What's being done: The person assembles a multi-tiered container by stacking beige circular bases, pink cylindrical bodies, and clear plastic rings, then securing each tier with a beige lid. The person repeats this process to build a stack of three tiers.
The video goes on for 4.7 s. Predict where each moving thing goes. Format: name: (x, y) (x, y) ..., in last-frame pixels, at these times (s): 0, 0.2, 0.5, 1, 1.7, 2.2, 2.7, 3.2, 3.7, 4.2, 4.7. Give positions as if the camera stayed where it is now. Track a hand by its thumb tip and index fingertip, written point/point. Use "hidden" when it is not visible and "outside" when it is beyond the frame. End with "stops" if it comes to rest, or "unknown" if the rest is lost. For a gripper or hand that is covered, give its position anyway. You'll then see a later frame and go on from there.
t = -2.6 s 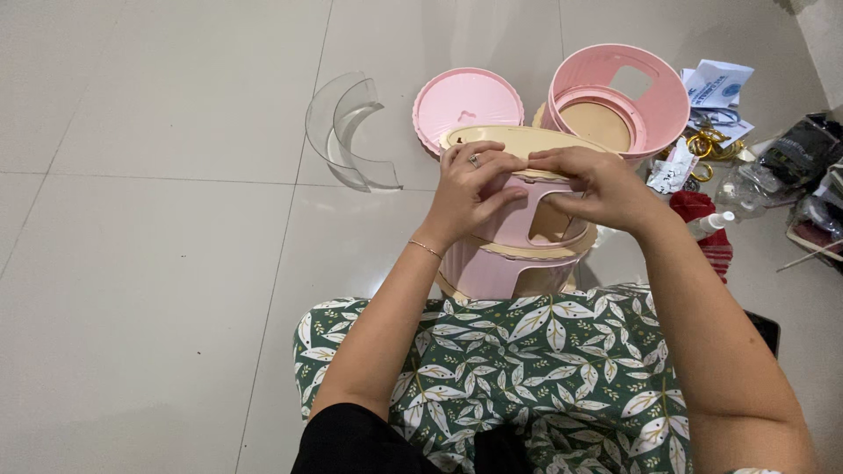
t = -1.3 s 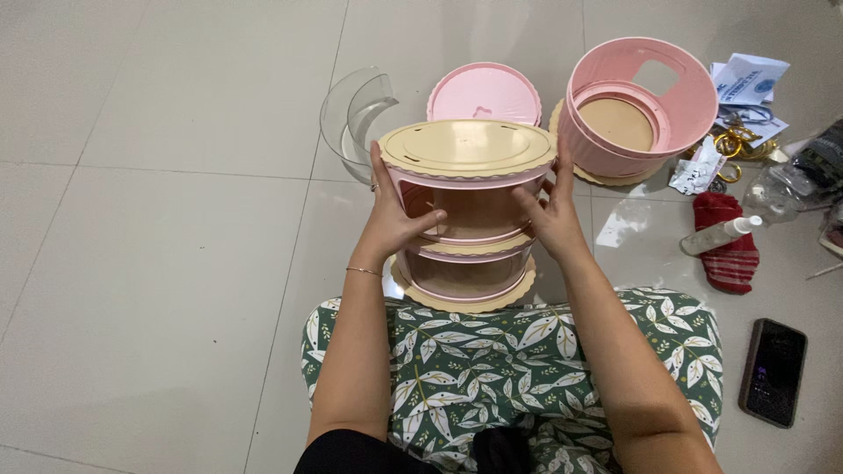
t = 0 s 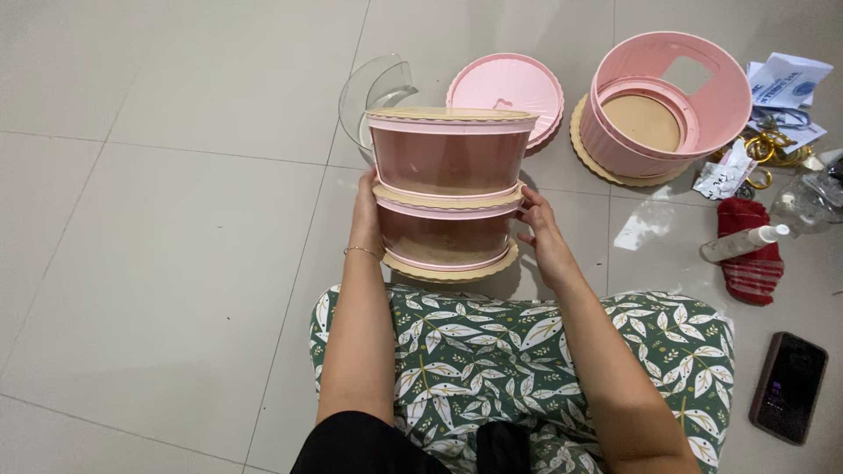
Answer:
stacked pink and beige container: (450, 192) (466, 189) (480, 184) (489, 179) (497, 180) (499, 177) (497, 178) (500, 170) (505, 148) stops
left hand: (370, 171)/(395, 171) (390, 176)/(402, 165) (402, 183)/(414, 167) (407, 183)/(418, 169) (425, 182)/(434, 177) (418, 189)/(425, 191) (397, 166)/(421, 160) (419, 116)/(433, 137) (429, 66)/(437, 88) (426, 57)/(444, 74) (430, 56)/(438, 71)
right hand: (538, 204)/(523, 190) (548, 207)/(545, 187) (548, 222)/(562, 195) (560, 218)/(561, 197) (575, 222)/(560, 211) (614, 204)/(582, 192) (629, 181)/(586, 146) (635, 105)/(581, 116) (607, 70)/(583, 90) (605, 69)/(576, 83) (608, 64)/(563, 99)

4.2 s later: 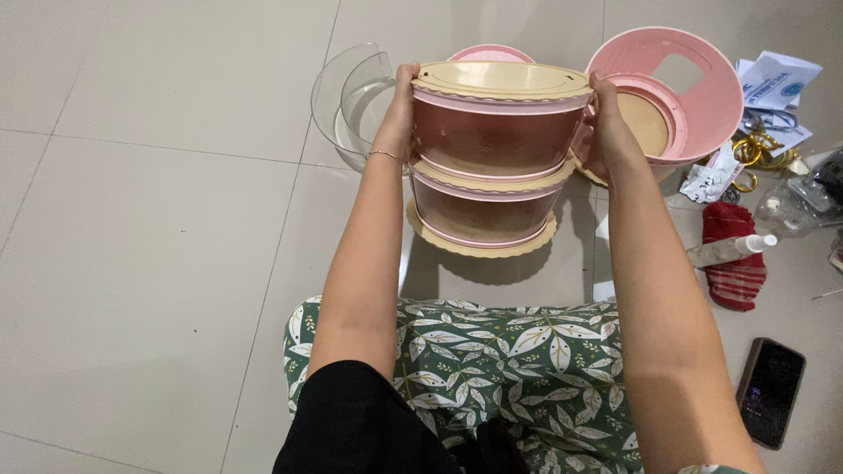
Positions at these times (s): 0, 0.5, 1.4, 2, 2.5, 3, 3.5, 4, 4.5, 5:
stacked pink and beige container: (495, 155) (499, 157) (493, 208) (496, 240) (525, 226) (512, 214) (509, 218) (500, 243) (497, 282) (497, 282)
pink cylindrical body: (661, 97) (661, 97) (661, 97) (661, 97) (661, 97) (666, 124) (653, 129) (727, 77) (656, 159) (527, 228)
left hand: (415, 63)/(434, 79) (419, 61)/(428, 77) (408, 195)/(426, 188) (405, 214)/(390, 201) (424, 233)/(409, 203) (418, 227)/(405, 205) (412, 221)/(398, 198) (411, 222)/(405, 206) (394, 206)/(387, 190) (382, 194)/(415, 199)
right hand: (599, 77)/(569, 90) (602, 71)/(556, 106) (577, 212)/(548, 198) (574, 327)/(599, 311) (664, 176)/(661, 194) (651, 195)/(642, 194) (685, 177)/(695, 176) (762, 149)/(770, 122) (782, 82)/(769, 68) (578, 100)/(580, 87)

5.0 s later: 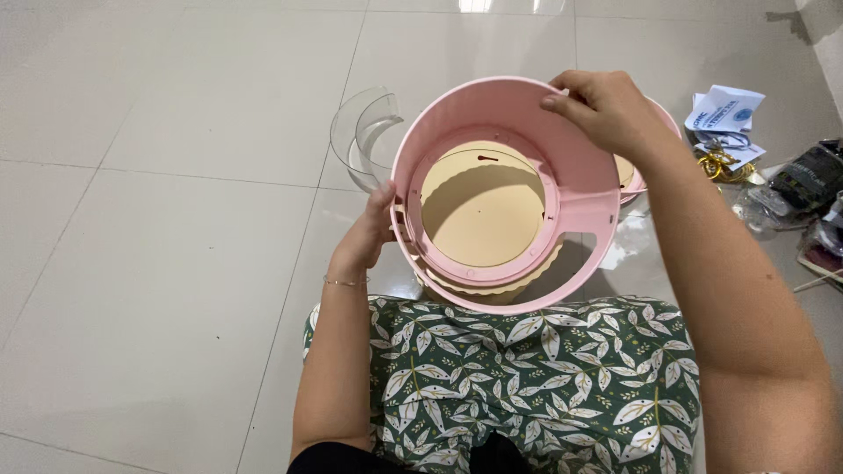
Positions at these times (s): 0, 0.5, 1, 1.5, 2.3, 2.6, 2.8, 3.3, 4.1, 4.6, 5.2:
pink cylindrical body: (504, 194) (493, 187) (492, 187) (498, 189) (496, 190) (490, 191) (494, 190) (488, 188) (492, 185) (491, 192) (491, 202)
left hand: (388, 185)/(416, 194) (387, 193)/(408, 197) (389, 184)/(411, 216) (396, 191)/(411, 223) (395, 196)/(410, 229) (387, 191)/(409, 221) (391, 189)/(415, 222) (387, 177)/(402, 212) (376, 163)/(405, 159) (422, 169)/(431, 170) (424, 183)/(431, 179)
right hand: (548, 102)/(550, 93) (580, 162)/(568, 158) (580, 159)/(566, 155) (587, 158)/(578, 160) (583, 155)/(575, 157) (582, 162)/(574, 172) (585, 164)/(578, 173) (583, 168)/(581, 180) (552, 159)/(580, 99) (431, 147)/(427, 130) (443, 141)/(452, 122)

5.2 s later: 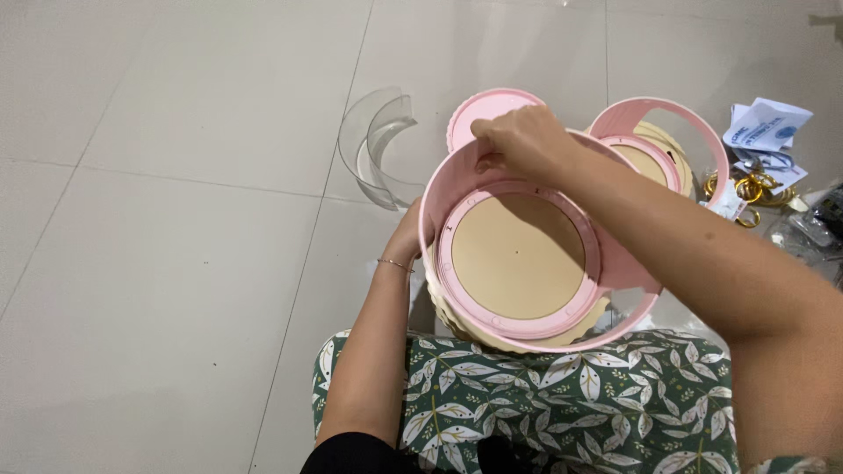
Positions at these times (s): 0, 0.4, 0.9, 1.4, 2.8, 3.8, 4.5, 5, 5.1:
stacked pink and beige container: (516, 266) (514, 267) (514, 281) stops
clear curved plastic panel: (354, 145) (354, 145) (354, 145) (354, 145) (328, 37) (425, 158) (489, 243) (528, 271) (507, 296)
left hand: (450, 203)/(457, 196) (446, 196)/(457, 193) (427, 218)/(430, 218) (398, 229)/(402, 226) (333, 164)/(323, 129) (565, 273)/(552, 283) (468, 257)/(416, 215) (369, 272)/(382, 242) (372, 273)/(372, 249)
right hand: (478, 163)/(490, 143) (482, 171)/(481, 133) (691, 209)/(692, 191) (637, 280)/(634, 276) (694, 201)/(705, 179) (588, 273)/(582, 244) (680, 310)/(680, 233) (607, 318)/(584, 299) (591, 330)/(570, 309)

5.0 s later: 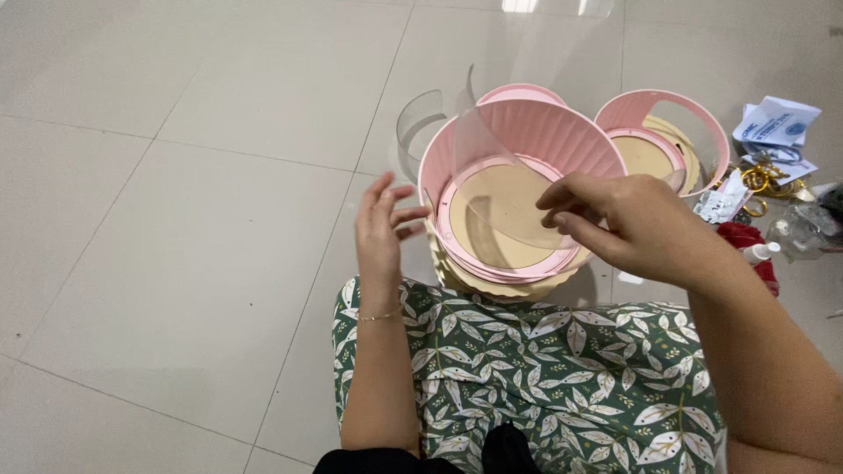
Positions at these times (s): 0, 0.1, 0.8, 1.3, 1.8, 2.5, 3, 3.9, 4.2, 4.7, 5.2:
pink cylindrical body: (520, 188) (520, 188) (523, 192) (521, 199) (526, 203) (523, 204) (526, 203) (528, 208) (525, 209) stops
clear curved plastic panel: (507, 198) (490, 220) (506, 267) (503, 288) (503, 293) (511, 321) (512, 316) (511, 316) (505, 311) (502, 306) (498, 293)
left hand: (381, 197)/(394, 179) (385, 205)/(387, 189) (434, 234)/(432, 211) (427, 235)/(427, 214) (426, 238)/(425, 216) (429, 234)/(429, 218) (431, 230)/(429, 214) (430, 218)/(430, 215) (430, 221)/(429, 215) (428, 222)/(429, 218) (424, 225)/(425, 217)
right hand: (559, 218)/(543, 207) (548, 231)/(535, 219) (546, 272)/(528, 264) (562, 287)/(518, 275) (557, 296)/(517, 284) (617, 232)/(603, 224) (609, 240)/(612, 219) (604, 256)/(610, 231) (595, 262)/(604, 226) (592, 262)/(604, 226) (589, 277)/(596, 221)

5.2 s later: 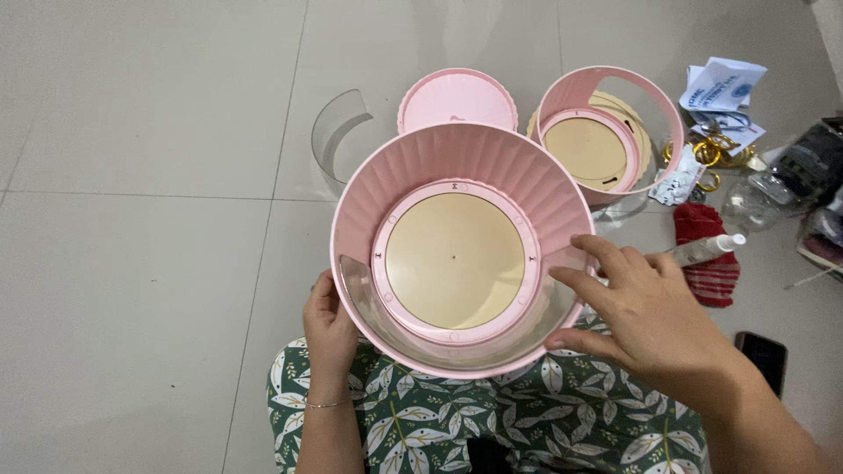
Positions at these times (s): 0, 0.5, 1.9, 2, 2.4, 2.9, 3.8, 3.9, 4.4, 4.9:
stacked pink and beige container: (454, 266) (451, 267) (487, 253) (482, 251) (492, 249) (492, 252) (492, 272) (491, 269) (490, 269) (503, 255)
pink cylindrical body: (462, 250) (456, 243) (494, 225) (485, 227) (490, 232) (490, 244) (483, 272) (482, 271) (482, 272) (505, 241)
pink cylindrical body: (607, 134) (607, 134) (607, 134) (607, 134) (607, 134) (611, 118) (538, 80) stops
clear curved plastic panel: (452, 355) (449, 350) (464, 328) (449, 326) (455, 328) (456, 336) (450, 359) (449, 358) (448, 360) (468, 330)
beige scalloped lid: (587, 149) (587, 149) (587, 149) (587, 149) (587, 149) (587, 149) (601, 146) (599, 146) (595, 146) (745, 121)
left hand: (353, 280)/(354, 267) (353, 270)/(365, 262) (404, 201)/(424, 207) (403, 199)/(424, 206) (408, 202)/(429, 207) (410, 206)/(425, 209) (410, 226)/(414, 226) (409, 227)/(414, 226) (408, 227)/(420, 229) (424, 209)/(442, 211)
right hand: (554, 345)/(554, 265) (630, 250)/(625, 238) (583, 269)/(572, 264) (584, 263)/(574, 254) (638, 172)/(625, 182) (616, 183)/(600, 188) (582, 138)/(600, 140) (608, 169)/(647, 173) (605, 183)/(647, 190) (804, 169)/outside

